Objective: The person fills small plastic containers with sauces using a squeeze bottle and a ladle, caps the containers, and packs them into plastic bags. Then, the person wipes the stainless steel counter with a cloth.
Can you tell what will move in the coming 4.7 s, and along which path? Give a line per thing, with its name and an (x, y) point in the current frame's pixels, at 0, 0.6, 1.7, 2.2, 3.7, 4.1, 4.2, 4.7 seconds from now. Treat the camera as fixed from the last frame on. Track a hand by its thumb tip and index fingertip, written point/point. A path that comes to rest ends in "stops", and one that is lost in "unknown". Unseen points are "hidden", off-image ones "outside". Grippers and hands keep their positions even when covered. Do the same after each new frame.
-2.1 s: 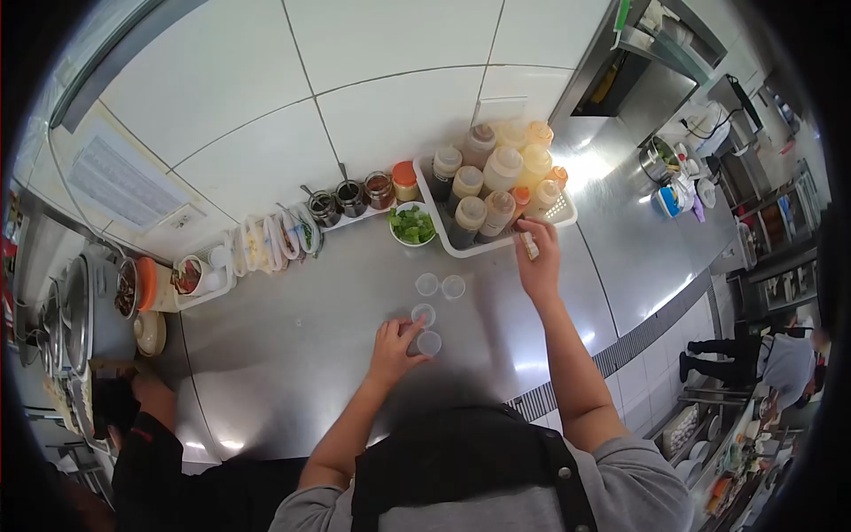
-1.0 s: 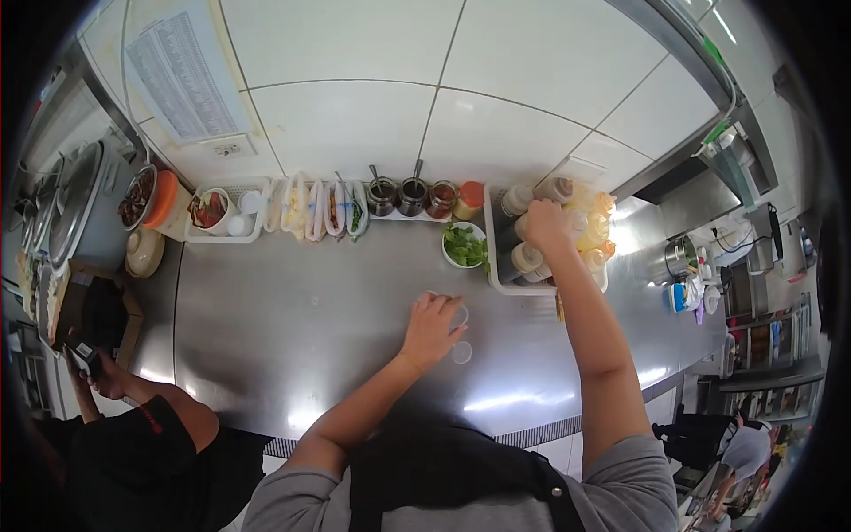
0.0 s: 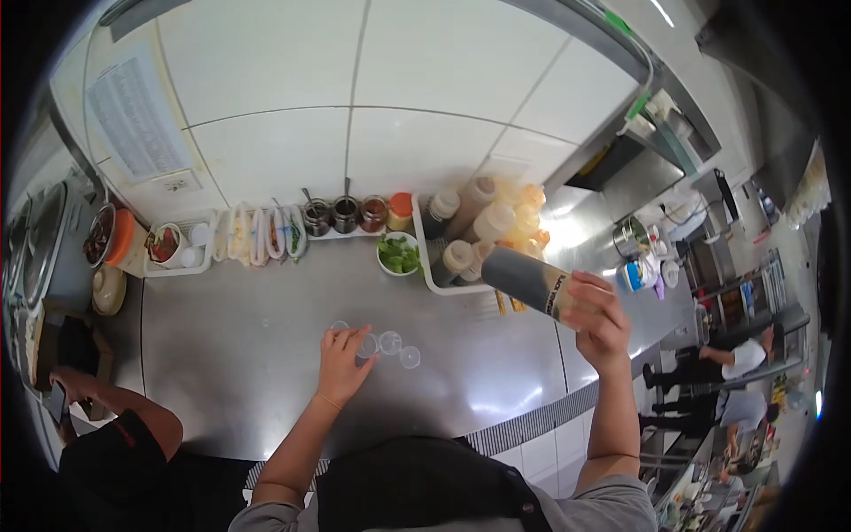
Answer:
squeeze bottle of dark sauce: (535, 285) (510, 359) (523, 346) (527, 344) (452, 224) stops
small clear lidded sauce cup: (410, 356) (425, 376) (474, 365) (482, 364) (463, 370) stops
small clear lidded sauce cup: (366, 346) (409, 356) stops
left hand: (374, 358)/(368, 330) (452, 393)/(435, 370) (489, 377)/(485, 358) (496, 374)/(490, 357) (471, 379)/(460, 364) (478, 385)/(456, 357) (469, 386)/(447, 353) (460, 383)/(452, 351)
right hand: (574, 313)/(564, 311) (519, 372)/(516, 348) (539, 343)/(517, 331) (543, 339)/(522, 327) (451, 232)/(455, 204) (479, 274)/(475, 247) (472, 354)/(458, 326) (470, 378)/(465, 349)

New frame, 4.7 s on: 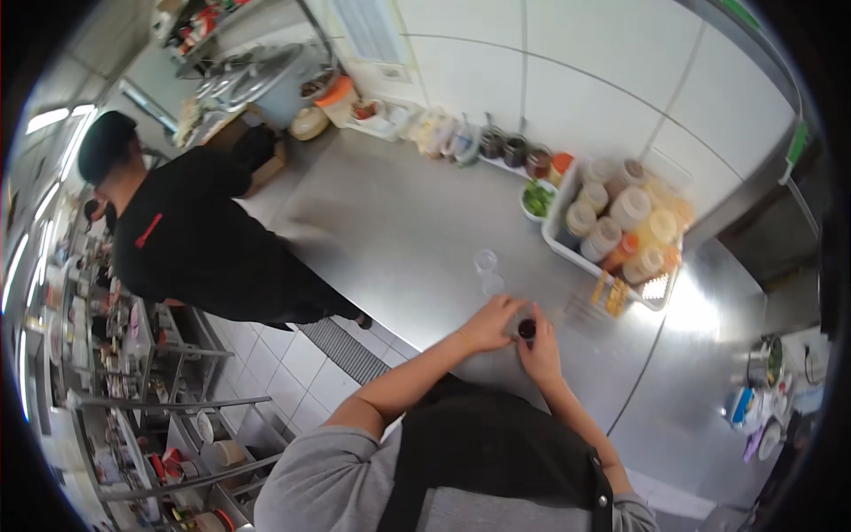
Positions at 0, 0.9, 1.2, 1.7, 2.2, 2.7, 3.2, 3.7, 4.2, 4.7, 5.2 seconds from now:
small clear lidded sauce cup: (527, 329) (531, 330) (529, 327) (607, 358) (621, 355) (621, 355) (621, 355) (621, 355) (621, 355) (613, 342) (699, 463)
small clear lidded sauce cup: (492, 285) (492, 285) (492, 285) (492, 283) (532, 353) (499, 371) (509, 348) (511, 346) (510, 365) (526, 500) outside
small clear lidded sauce cup: hidden hidden hidden hidden hidden hidden hidden (375, 112) (488, 364) hidden hidden
left hand: (512, 336)/(525, 299) (528, 332)/(523, 315) (523, 332)/(519, 318) (479, 274)/(501, 258) (525, 364)/(553, 345) (435, 230)/(429, 238) (382, 125)/(374, 113) (378, 119)/(373, 110) (499, 378)/(538, 365) (614, 355)/(624, 338) (692, 472)/(704, 466)
right hand: (523, 340)/(536, 306) (527, 345)/(536, 323) (526, 345)/(536, 325) (599, 369)/(612, 347) (550, 372)/(574, 359) (495, 374)/(497, 367) (507, 344)/(508, 341) (507, 342)/(509, 339) (514, 367)/(510, 362) (536, 509)/(529, 501) outside

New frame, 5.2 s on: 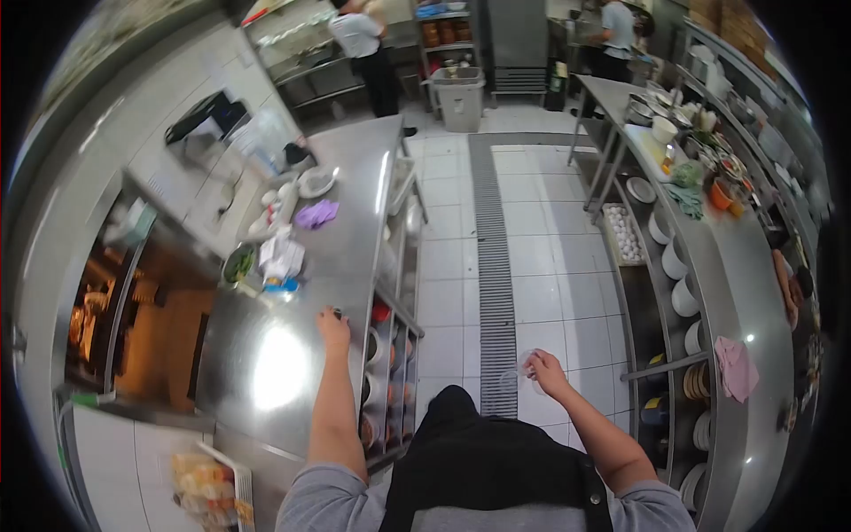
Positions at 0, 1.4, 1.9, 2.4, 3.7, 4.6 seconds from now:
small clear lidded sauce cup: (529, 366) (629, 176) (692, 167) (700, 173) (705, 174) (709, 183)
small clear lidded sauce cup: hidden (623, 140) (669, 138) (700, 162) (716, 178) (718, 185)
plastic tub of orange sauce: (719, 197) (719, 197) (719, 197) (719, 197) (725, 193) (735, 164)
left hand: (345, 317)/(332, 308) (624, 146)/(631, 140) (664, 139)/(676, 137) (695, 163)/(706, 163) (715, 183)/(716, 173) (717, 189)/(718, 181)
right hand: (530, 358)/(526, 364) (636, 160)/(631, 163) (694, 152)/(695, 152) (706, 165)/(710, 166) (727, 197)/(727, 199) (749, 193)/(745, 195)

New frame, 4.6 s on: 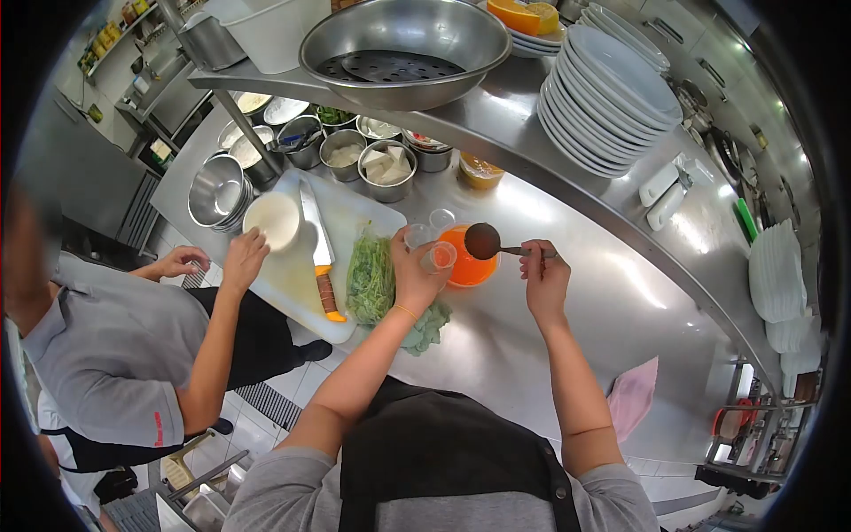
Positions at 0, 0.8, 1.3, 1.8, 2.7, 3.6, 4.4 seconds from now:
small clear lidded sauce cup: (419, 238) (438, 239) (450, 240) (461, 239) (464, 239) (448, 255) (410, 260)
small clear lidded sauce cup: (443, 255) (458, 254) (467, 253) (478, 264) (480, 264) (465, 281) (432, 284)
metal ladle: (500, 247) (501, 233) (505, 241) (494, 230) (487, 227) (508, 223) (485, 257)
right hand: (534, 245)/(524, 248) (527, 262)/(522, 251) (548, 246)/(536, 245) (522, 251)/(516, 242) (510, 282)/(504, 264) (555, 228)/(540, 229) (510, 255)/(503, 257)

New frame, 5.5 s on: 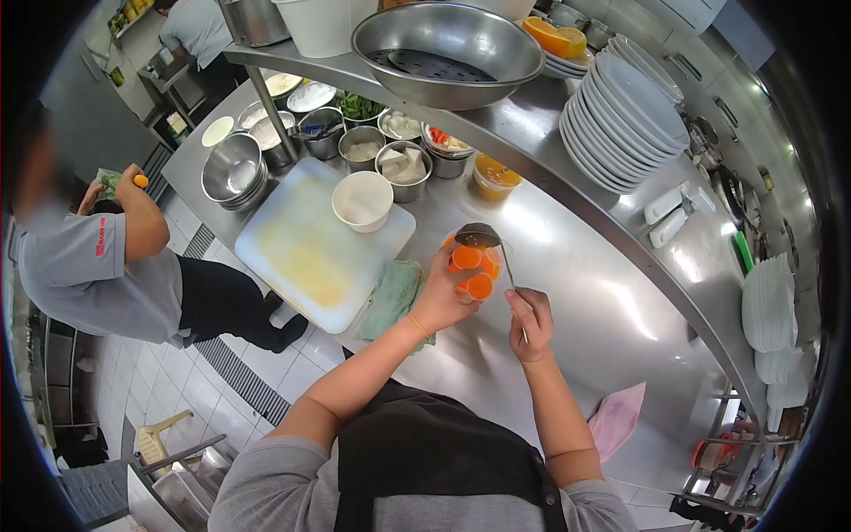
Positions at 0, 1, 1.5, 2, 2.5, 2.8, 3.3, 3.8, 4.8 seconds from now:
small clear lidded sauce cup: (467, 257) (456, 257) (437, 290) (403, 319) (293, 401) (249, 489) outside outside outside
small clear lidded sauce cup: (479, 286) (469, 285) (451, 321) (423, 347) (321, 423) (271, 501) outside outside outside
metal ladle: (495, 245) (500, 240) (491, 260) (468, 270) (468, 270) (468, 270) hidden hidden hidden
plastic tub of orange sauce: (477, 263) (477, 263) (477, 263) (477, 263) (458, 273) (448, 245) hidden hidden hidden
left hand: (477, 299)/(479, 269) (467, 298)/(471, 271) (449, 331)/(456, 304) (424, 359)/(425, 330) (328, 432)/(311, 410) (280, 506)/(259, 494) outside outside outside
right hand: (515, 308)/(510, 290) (555, 255)/(539, 253) (523, 260)/(512, 261) (501, 279)/(522, 274) (485, 280)/(481, 274) (480, 242)/(471, 239) (317, 479)/(304, 468) outside outside

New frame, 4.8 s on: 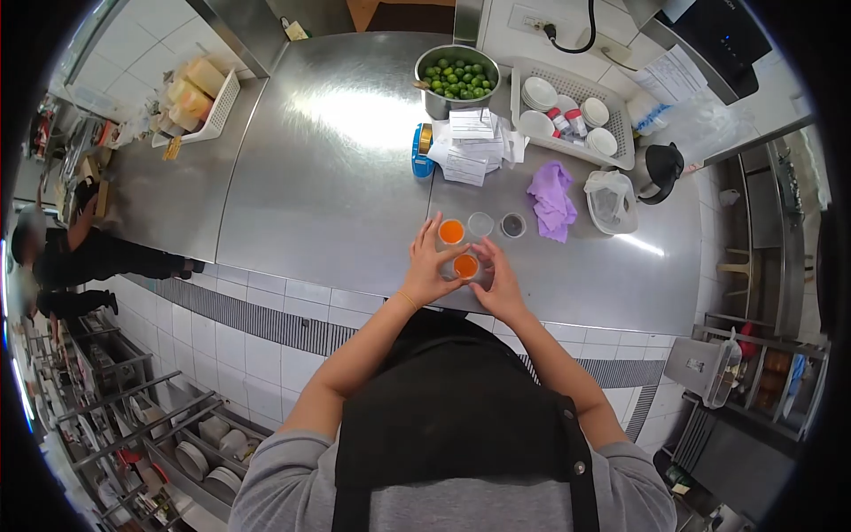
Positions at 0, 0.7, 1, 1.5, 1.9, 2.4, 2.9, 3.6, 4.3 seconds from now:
small clear lidded sauce cup: (451, 231) (451, 231) (451, 231) (451, 231) (451, 231) (451, 231) (450, 232) (452, 233) (468, 240)
left hand: (464, 279)/(470, 246) (443, 278)/(438, 246) (455, 281)/(461, 247) (461, 273)/(455, 254) (459, 272)/(445, 268) (460, 271)/(446, 259) (455, 243)/(447, 219) (448, 238)/(442, 227) (420, 239)/(423, 241)
right hand: (472, 284)/(484, 237) (461, 284)/(477, 242) (464, 289)/(469, 251) (470, 281)/(469, 254) (461, 285)/(462, 268) (463, 288)/(462, 261) (489, 247)/(478, 194) (456, 247)/(447, 225) (466, 258)/(469, 232)

